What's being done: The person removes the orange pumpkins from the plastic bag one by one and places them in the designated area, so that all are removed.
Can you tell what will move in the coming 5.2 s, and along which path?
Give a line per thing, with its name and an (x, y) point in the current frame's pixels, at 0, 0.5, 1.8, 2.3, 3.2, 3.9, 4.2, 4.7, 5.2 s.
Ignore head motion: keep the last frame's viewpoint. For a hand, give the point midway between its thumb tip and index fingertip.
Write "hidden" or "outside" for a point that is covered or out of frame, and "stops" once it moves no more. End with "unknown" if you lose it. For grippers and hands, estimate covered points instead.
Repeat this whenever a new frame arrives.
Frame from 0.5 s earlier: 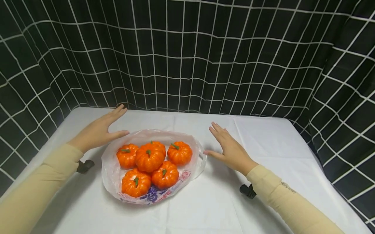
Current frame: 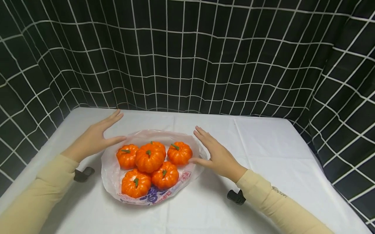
small orange pumpkin: (149, 159) (149, 159) (149, 159) (149, 159) (149, 158) (156, 155) (165, 153) (182, 150) (202, 145)
left hand: (139, 125) (137, 128) (135, 136) stops
right hand: (200, 143) (186, 148) (166, 153) (162, 153) (161, 152) (169, 150) (178, 148) (193, 146) (211, 143)

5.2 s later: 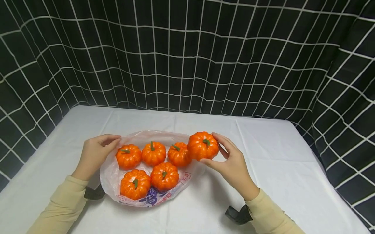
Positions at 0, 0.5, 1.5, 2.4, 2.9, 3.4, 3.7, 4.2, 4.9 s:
small orange pumpkin: (203, 146) (218, 143) (230, 141) (227, 145) stops
right hand: (213, 144) (226, 141) (237, 138) (235, 140) (234, 141) (235, 143) (235, 144) (235, 143) (215, 145)

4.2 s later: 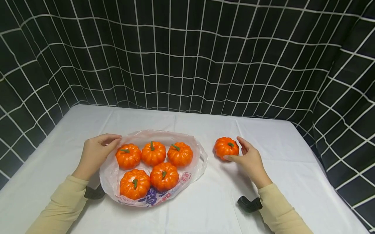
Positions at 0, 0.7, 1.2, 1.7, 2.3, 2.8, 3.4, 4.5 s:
small orange pumpkin: (180, 155) (180, 155) (180, 155) (180, 155) (180, 155) (180, 154) (183, 153) (212, 154)
right hand: (236, 143) (215, 145) (201, 149) (194, 148) (189, 149) (189, 149) (192, 148) (219, 151)

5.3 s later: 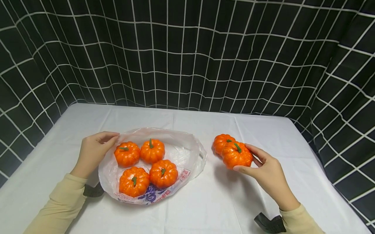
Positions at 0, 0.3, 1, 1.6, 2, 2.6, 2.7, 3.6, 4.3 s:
small orange pumpkin: (237, 155) (245, 155) (255, 150) (257, 146) stops
right hand: (243, 151) (250, 150) (260, 145) (261, 141) (261, 141) unknown

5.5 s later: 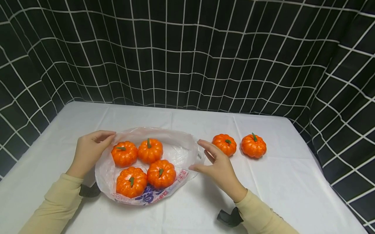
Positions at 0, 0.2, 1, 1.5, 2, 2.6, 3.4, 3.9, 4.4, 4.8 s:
small orange pumpkin: (161, 174) (161, 174) (161, 174) (161, 174) (161, 174) (161, 174) (172, 167) (191, 164) (213, 164) (232, 163)
right hand: (201, 151) (197, 153) (182, 161) (179, 165) (175, 166) (174, 167) (184, 160) (202, 158) (222, 158) (240, 157)

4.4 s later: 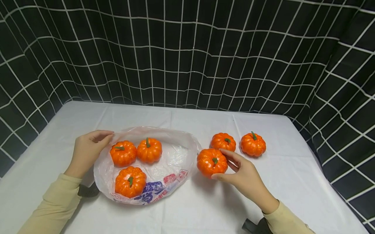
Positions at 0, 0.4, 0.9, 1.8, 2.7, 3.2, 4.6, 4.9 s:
small orange pumpkin: (212, 163) (232, 162) (251, 161) (279, 158) (285, 150) stops
right hand: (222, 157) (239, 156) (258, 156) (285, 152) (290, 144) stops

